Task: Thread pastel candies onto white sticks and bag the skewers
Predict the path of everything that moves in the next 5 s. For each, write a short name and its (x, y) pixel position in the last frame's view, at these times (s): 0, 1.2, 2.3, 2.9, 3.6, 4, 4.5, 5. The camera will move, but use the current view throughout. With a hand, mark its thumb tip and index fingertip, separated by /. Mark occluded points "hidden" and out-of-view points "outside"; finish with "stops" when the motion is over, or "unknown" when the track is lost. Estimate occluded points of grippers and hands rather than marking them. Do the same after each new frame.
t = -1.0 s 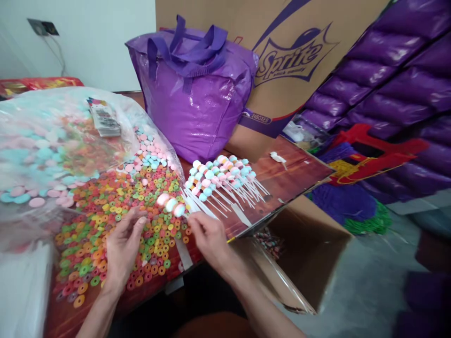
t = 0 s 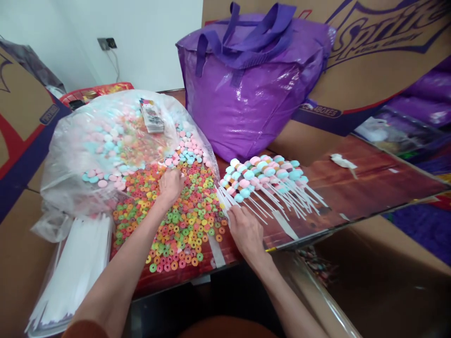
white skewer stick: hidden hidden (195, 216) (197, 219) (213, 214) (213, 215) (209, 212) (202, 215)
pink round candy: hidden hidden (184, 200) (190, 209) (211, 208) (211, 209) (205, 207) (198, 209)
red candy ring: hidden hidden hidden hidden hidden hidden (194, 190) (191, 203)
left hand: (183, 177)/(182, 178) (169, 165)/(172, 163) (189, 204)/(186, 196) (194, 213)/(196, 206) (193, 194)/(194, 195) (200, 195)/(202, 199) (198, 193)/(196, 192) (195, 201)/(190, 199)
right hand: (231, 211)/(231, 216) (231, 211)/(227, 214) (203, 224)/(193, 220) (200, 221)/(191, 222) (217, 218)/(210, 219) (217, 220)/(211, 221) (212, 218)/(206, 218) (207, 220)/(200, 222)

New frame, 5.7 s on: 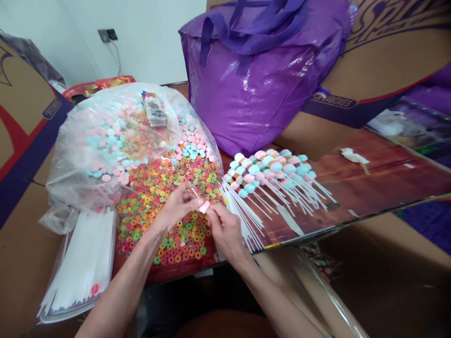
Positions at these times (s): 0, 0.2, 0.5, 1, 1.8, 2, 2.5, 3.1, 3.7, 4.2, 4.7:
white skewer stick: (206, 210) (215, 205) (213, 206) (211, 207) (210, 207) (211, 207) (210, 207) (212, 205) (204, 213) (205, 214) (230, 211)
pink round candy: (204, 207) (213, 200) (211, 202) (209, 203) (207, 204) (208, 204) (207, 203) (209, 201) (202, 210) (202, 212) (227, 207)
red candy ring: (202, 203) (211, 195) (209, 197) (206, 197) (204, 199) (206, 198) (205, 198) (207, 195) (199, 204) (212, 203) (225, 202)
blue round candy: hidden hidden hidden hidden hidden hidden hidden (192, 171) (191, 192) (200, 204) (223, 197)
left hand: (204, 196)/(198, 192) (192, 166)/(195, 167) (193, 160)/(196, 155) (189, 155)/(193, 149) (185, 168)/(184, 169) (185, 163)/(185, 161) (188, 160)/(193, 158) (195, 174)/(194, 170) (191, 194)/(194, 189) (198, 205)/(204, 200) (212, 194)/(219, 197)
right hand: (211, 209)/(208, 218) (218, 206)/(215, 216) (217, 208)/(213, 215) (215, 208)/(211, 214) (214, 209)/(210, 215) (213, 209)/(210, 215) (214, 209)/(209, 214) (214, 208)/(208, 210) (207, 213)/(204, 221) (206, 213)/(203, 222) (232, 210)/(231, 222)

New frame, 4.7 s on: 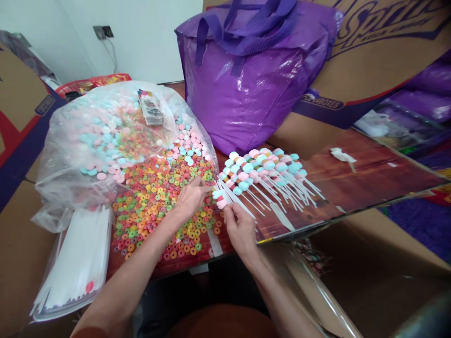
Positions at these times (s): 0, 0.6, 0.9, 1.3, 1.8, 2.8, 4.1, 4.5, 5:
white skewer stick: (224, 207) (208, 209) (206, 210) (204, 209) (204, 210) (210, 202) stops
pink round candy: (222, 204) (206, 206) (204, 207) (201, 205) (201, 208) (208, 198) stops
red candy ring: (220, 199) (203, 201) (202, 202) (199, 201) (198, 204) (205, 194) stops
blue round candy: (218, 194) (200, 196) (197, 198) (195, 197) (194, 199) (203, 190) stops
left hand: (207, 192)/(214, 194) (197, 189)/(194, 186) (193, 193)/(193, 190) (190, 192)/(191, 187) (188, 194)/(187, 188) (191, 168)/(191, 168) (192, 154)/(192, 148) (192, 156)/(193, 151) (193, 171)/(190, 171)
right hand: (226, 207)/(225, 218) (211, 211)/(207, 217) (210, 211)/(206, 218) (208, 210)/(203, 216) (207, 211)/(202, 218) (211, 203)/(208, 213) stops

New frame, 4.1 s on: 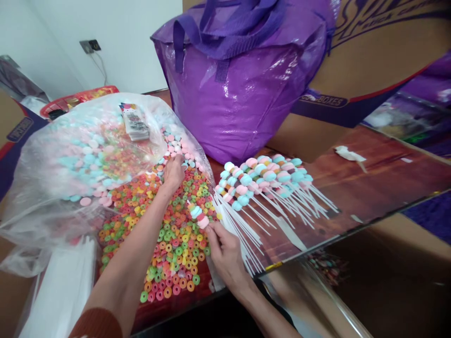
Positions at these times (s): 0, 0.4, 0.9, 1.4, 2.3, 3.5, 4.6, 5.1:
white skewer stick: (205, 225) (206, 226) (204, 227) (197, 236) (193, 237) (313, 193) hidden hidden
pink round candy: (203, 222) (203, 223) (202, 224) (193, 233) (190, 234) hidden hidden hidden
red candy ring: (200, 217) (200, 218) (198, 219) (190, 228) (187, 229) hidden hidden hidden
blue round candy: (197, 212) (196, 213) (195, 213) (185, 223) (184, 224) hidden hidden hidden
orange candy ring: (192, 207) (192, 207) (191, 208) (181, 218) (181, 220) hidden hidden hidden
blue round candy: hidden hidden (177, 194) (171, 210) (179, 216) hidden hidden hidden
left hand: (184, 167)/(184, 160) (184, 170)/(185, 164) (183, 192)/(181, 189) (172, 210)/(175, 202) (180, 216)/(184, 207) (168, 213)/(170, 206) (181, 171)/(184, 169) (182, 196)/(184, 196)
right hand: (209, 229)/(204, 237) (209, 229)/(205, 238) (207, 231)/(204, 240) (200, 239)/(197, 247) (194, 237)/(194, 248) (304, 185)/(299, 182) (236, 228)/(235, 230) (232, 228)/(229, 233)

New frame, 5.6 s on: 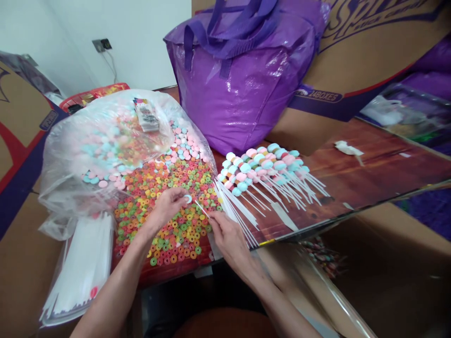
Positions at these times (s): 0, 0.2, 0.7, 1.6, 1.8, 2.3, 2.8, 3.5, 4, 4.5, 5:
white skewer stick: (204, 211) (204, 213) (201, 215) (196, 213) (195, 214) (193, 215) (202, 215) (218, 213) (217, 215) (216, 215) (206, 216)
pale blue round candy: (188, 193) (188, 198) (185, 199) (184, 202) (183, 203) (182, 202) (199, 212) (215, 207) (215, 210) (213, 210) (202, 211)
orange candy ring: hidden hidden hidden hidden hidden hidden hidden hidden hidden (201, 194) (193, 203)
right hand: (213, 219)/(206, 219) (212, 220)/(206, 221) (210, 222)/(204, 225) (205, 221)/(195, 217) (205, 222)/(195, 217) (202, 223)/(192, 219) (203, 218)/(197, 223) (221, 216)/(217, 221) (221, 218)/(217, 223) (220, 218)/(215, 222) (210, 218)/(204, 224)

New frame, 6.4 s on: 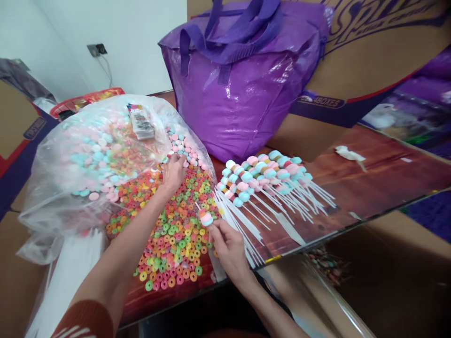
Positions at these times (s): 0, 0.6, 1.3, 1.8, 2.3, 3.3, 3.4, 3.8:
white skewer stick: (209, 223) (207, 224) (209, 224) (207, 224) (208, 223) (199, 227) (199, 228) (200, 233)
pale blue round candy: (206, 219) (204, 220) (206, 219) (204, 219) (204, 218) (196, 222) (195, 222) (197, 230)
orange candy ring: (203, 213) (200, 215) (202, 213) (201, 214) (201, 213) (191, 218) (191, 218) hidden
pink round candy: hidden hidden (186, 197) (183, 196) (184, 197) (185, 208) (186, 211) (193, 223)
left hand: (183, 167)/(186, 159) (186, 164)/(187, 163) (185, 198)/(189, 197) (181, 193)/(187, 192) (186, 200)/(188, 194) (184, 211)/(187, 204) (185, 214)/(189, 207) (188, 227)/(194, 217)
right hand: (211, 226)/(212, 239) (209, 227)/(210, 239) (210, 226)/(211, 239) (209, 226)/(209, 239) (209, 226)/(209, 238) (202, 229)/(199, 239) (202, 229)/(200, 240) (203, 232)/(204, 245)

